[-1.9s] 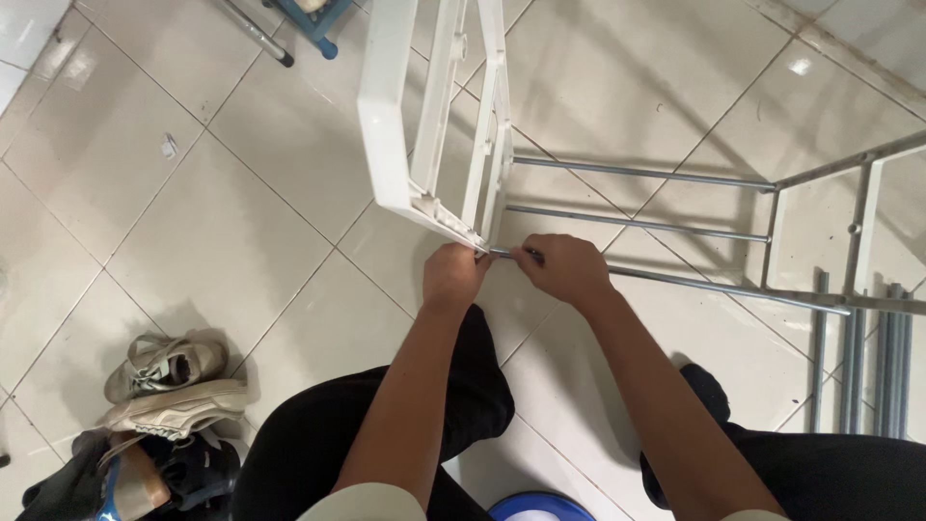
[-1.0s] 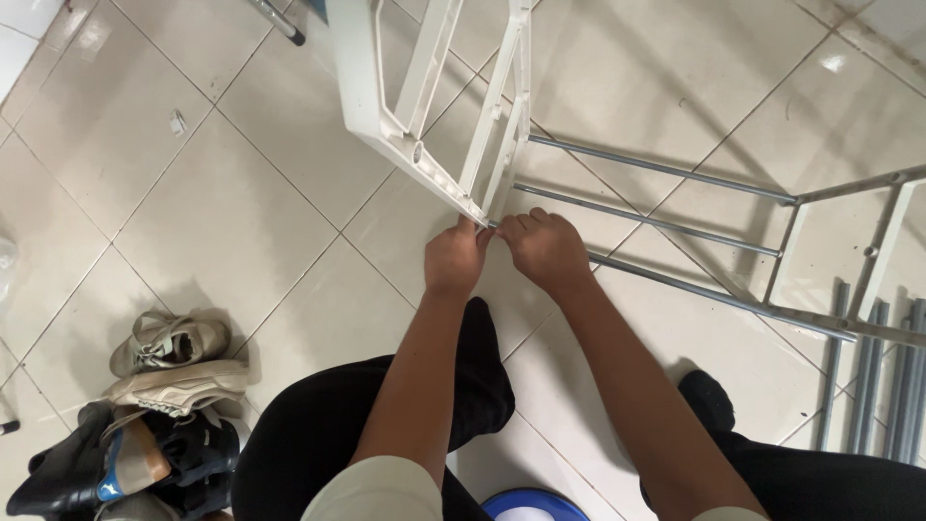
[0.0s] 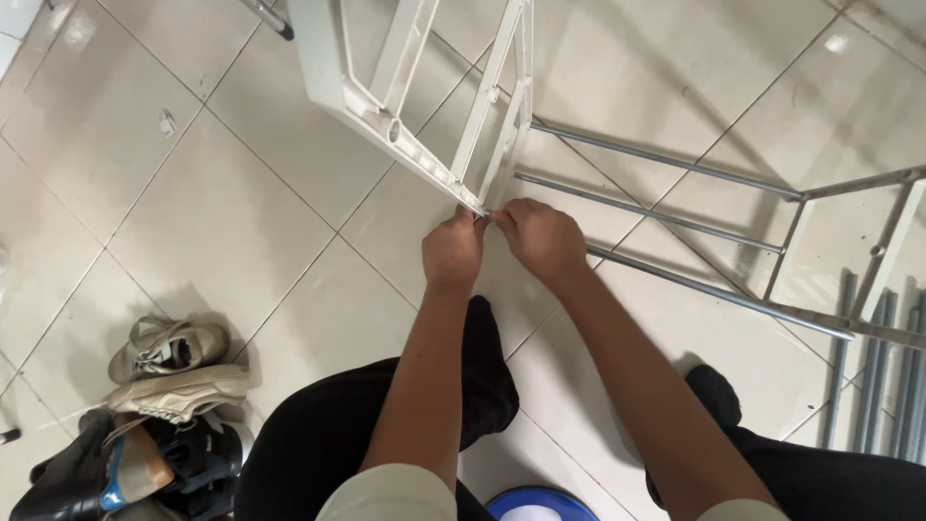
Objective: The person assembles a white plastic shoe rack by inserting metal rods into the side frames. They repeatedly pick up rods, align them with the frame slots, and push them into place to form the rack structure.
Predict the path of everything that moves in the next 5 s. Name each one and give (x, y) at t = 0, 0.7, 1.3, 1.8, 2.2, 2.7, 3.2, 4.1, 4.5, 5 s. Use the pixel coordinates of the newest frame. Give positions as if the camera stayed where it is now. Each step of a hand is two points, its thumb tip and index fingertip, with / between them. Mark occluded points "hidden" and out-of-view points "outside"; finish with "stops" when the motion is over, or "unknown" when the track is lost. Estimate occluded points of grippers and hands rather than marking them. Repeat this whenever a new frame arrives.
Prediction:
white plastic shoe rack with metal rods: (648, 213) (641, 214) (645, 212) (659, 212) (681, 212) (693, 212) (682, 210) (674, 199) (660, 205) (662, 208)
gray metal rod: (668, 275) (664, 279) (661, 274) (663, 270) (659, 251) (675, 243) (652, 243) (643, 235) (662, 244) (660, 242)
left hand: (488, 218)/(471, 221) (487, 219)/(470, 216) (484, 222)/(468, 202) (489, 209)/(468, 199) (552, 263)/(523, 237) (841, 309)/(861, 292) (844, 300)/(826, 293) (843, 293)/(826, 285) (830, 295)/(842, 276) (559, 225)/(512, 217)
right hand: (496, 213)/(509, 221) (494, 213)/(501, 219) (485, 211)/(489, 225) (586, 254)/(605, 217) (775, 315)/(802, 310) (860, 305)/(877, 287) (874, 309)/(879, 296) (887, 306)/(890, 290) (844, 288)/(844, 287) (844, 295)/(835, 303)

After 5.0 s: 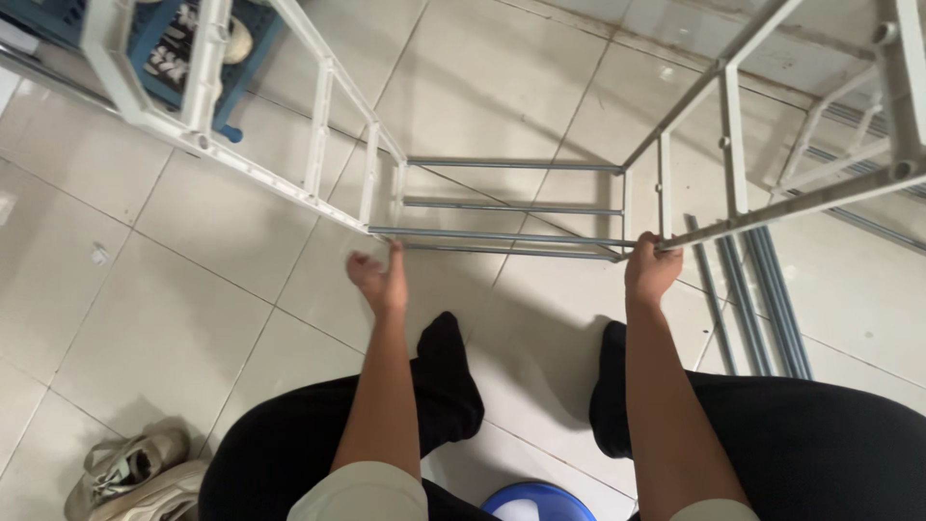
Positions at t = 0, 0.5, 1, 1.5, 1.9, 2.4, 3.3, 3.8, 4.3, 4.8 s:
white plastic shoe rack with metal rods: (514, 207) (504, 205) (505, 203) (487, 201) stops
gray metal rod: (514, 236) (502, 235) (502, 233) (489, 225) stops
gray metal rod: (712, 301) (712, 301) (712, 301) (712, 301) (712, 301) (712, 301) (691, 316) (694, 313) (794, 318) (821, 307)
left hand: (402, 245)/(364, 249) (408, 235)/(346, 221) (411, 234)/(350, 222) (525, 268)/(497, 244) (695, 318)/(690, 274) (723, 358)/(726, 320) (661, 319)/(662, 291) (659, 316)/(657, 291) (661, 267)/(690, 218) (630, 265)/(614, 240)
right hand: (652, 235)/(651, 244) (632, 230)/(635, 243) (639, 228)/(636, 247) (639, 231)/(682, 227) (770, 285)/(780, 280) (780, 365)/(781, 356) (733, 369)/(738, 359) (744, 368)/(740, 358) (877, 392)/(859, 369) (925, 358)/(917, 340)

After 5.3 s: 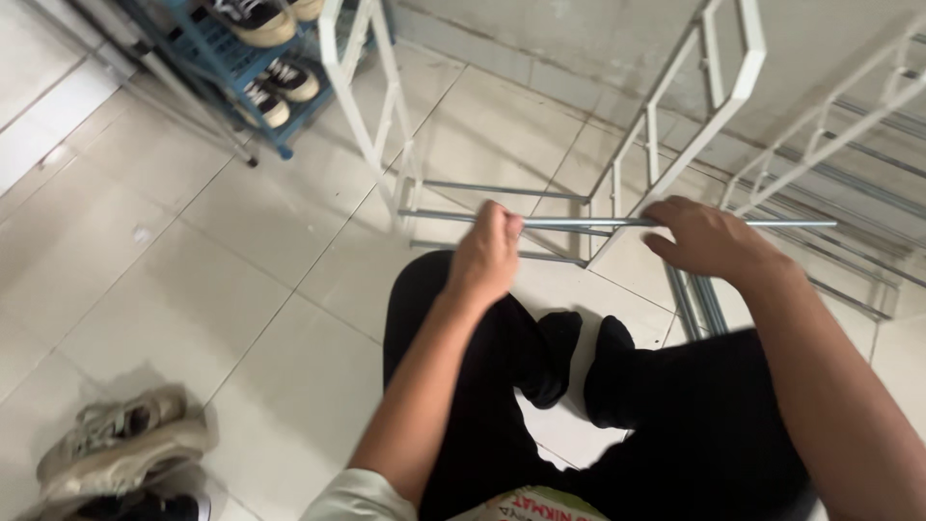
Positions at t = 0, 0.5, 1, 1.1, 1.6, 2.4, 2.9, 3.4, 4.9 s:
white plastic shoe rack with metal rods: (492, 217) (502, 238) (508, 229) (516, 236) (510, 259) (509, 276) (504, 275) (504, 283) (497, 282)
gray metal rod: (506, 223) (491, 244) (515, 257) (516, 259) (505, 281) (481, 313) (490, 320) (489, 321) (483, 323)
gray metal rod: (673, 223) (580, 232) (536, 242) (539, 245) (534, 274) (517, 288) (516, 252) (522, 267) (511, 261)
left hand: (519, 217)/(507, 219) (394, 213)/(361, 183) (410, 238)/(391, 230) (410, 234)/(393, 227) (402, 231)/(404, 223) (399, 244)/(382, 223) (393, 240)/(387, 227) (394, 232)/(389, 227) (387, 230)/(380, 224)
right hand: (646, 239)/(645, 216) (512, 233)/(525, 232) (485, 229)/(480, 218) (490, 233)/(484, 222) (486, 260)/(480, 242) (482, 270)/(482, 255) (473, 217)/(482, 219) (470, 242)/(487, 241) (440, 225)/(448, 223)

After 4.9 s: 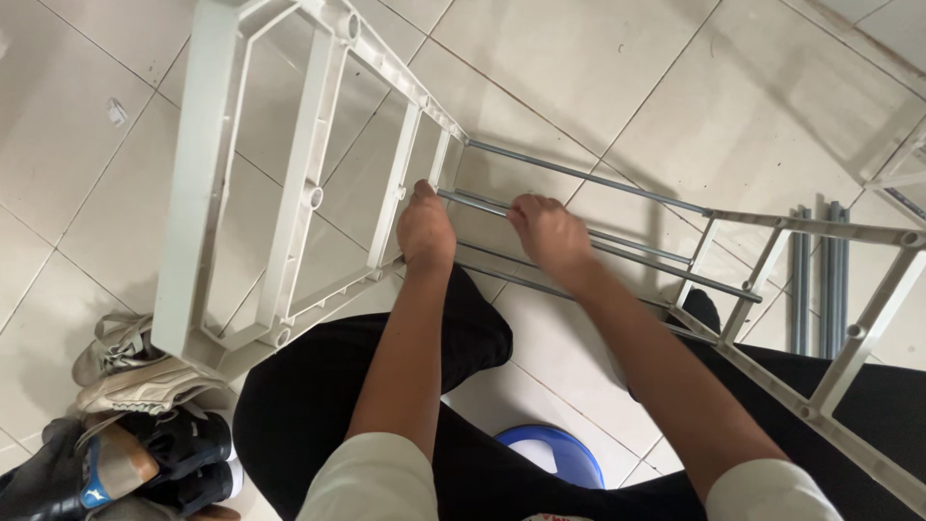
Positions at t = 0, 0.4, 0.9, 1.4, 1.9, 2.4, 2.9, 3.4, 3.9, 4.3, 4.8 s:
white plastic shoe rack with metal rods: (572, 226) (572, 231) (570, 233) (572, 235) (569, 226) (575, 226) (573, 220) (573, 227) (567, 250) (577, 233) (560, 242)
gray metal rod: (547, 289) (545, 292) (545, 293) (551, 300) (563, 290) (572, 297) (558, 280) (553, 281) (560, 301) (549, 277) (577, 309)
gray metal rod: (598, 245) (596, 250) (596, 249) (598, 254) (598, 237) (606, 237) (605, 232) (602, 231) (597, 252) (588, 228) (558, 230)
left hand: (432, 203)/(424, 194) (436, 211)/(427, 196) (437, 204)/(431, 195) (443, 201)/(441, 197) (440, 184)/(441, 188) (443, 182)/(445, 189) (449, 177)/(447, 179) (445, 177)/(445, 179) (459, 188)/(429, 180) (683, 279)/(693, 235) (696, 257)/(658, 245)
right hand: (505, 217)/(517, 212) (501, 210)/(504, 222) (472, 206)/(488, 211) (464, 216)/(485, 214) (459, 197)/(477, 203) (466, 192)/(480, 199) (469, 180)/(479, 196) (544, 217)/(555, 221) (638, 243)/(675, 231) (733, 279)/(774, 279) (716, 279)/(732, 283)

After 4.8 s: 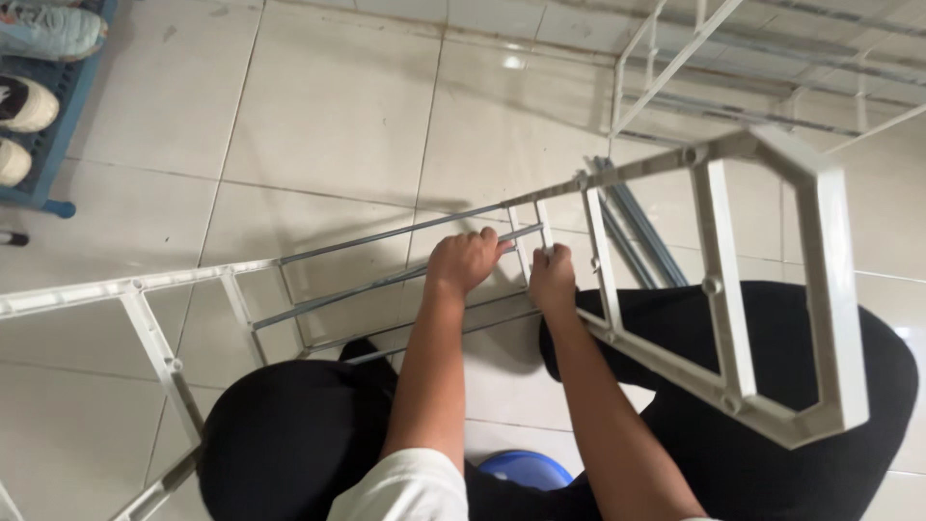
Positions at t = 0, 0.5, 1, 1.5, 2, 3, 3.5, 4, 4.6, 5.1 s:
white plastic shoe rack with metal rods: (412, 282) (411, 285) (405, 286) (405, 285) (402, 289) (393, 296) (395, 285) stops
gray metal rod: (456, 330) (423, 344) (407, 347) (409, 345) (408, 347) (405, 357) (405, 344) stops
gray metal rod: (398, 276) (403, 281) (405, 279) (399, 279) (395, 289) (390, 298) (385, 287) (391, 289) (387, 285) (386, 283)
left hand: (512, 245)/(483, 249) (515, 242)/(487, 253) (519, 243)/(495, 255) (536, 231)/(527, 232) (525, 250)/(520, 259) (513, 243)/(510, 250) (510, 240)/(507, 246) (515, 237)/(519, 221) (509, 232)/(516, 229) (510, 237)/(512, 236)
right hand: (541, 251)/(555, 248) (548, 236)/(544, 241) (551, 237)/(541, 239) (553, 239)/(540, 243) (542, 226)/(535, 238) (527, 217)/(529, 226) (522, 220)/(527, 226) (528, 220)/(528, 229) stops

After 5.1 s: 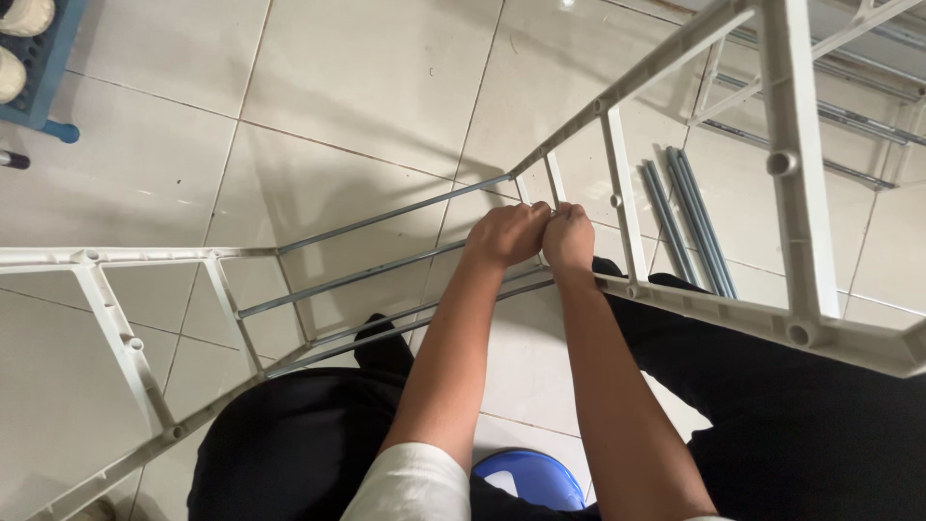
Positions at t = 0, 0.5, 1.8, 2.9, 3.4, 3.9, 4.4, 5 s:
white plastic shoe rack with metal rods: (405, 263) (403, 264) (416, 261) (417, 258) (434, 219) (437, 229) stops
gray metal rod: (412, 327) (412, 328) (446, 303) (437, 307) (455, 253) (430, 261) stops
gray metal rod: (398, 263) (399, 263) (419, 253) (405, 265) (434, 206) (433, 223) stops
left hand: (538, 221)/(541, 218) (550, 213)/(540, 219) (321, 257)/(291, 255) (269, 282)/(254, 291) (339, 224)/(272, 217) (587, 270)/(593, 245) (598, 271)/(607, 249) (586, 265)/(595, 242)
right hand: (564, 206)/(558, 215) (568, 201)/(556, 214) (545, 194)/(575, 200) (563, 196)/(577, 207) (522, 210)/(542, 175) (641, 257)/(647, 251) (645, 275)/(654, 268) (663, 263)/(668, 258)

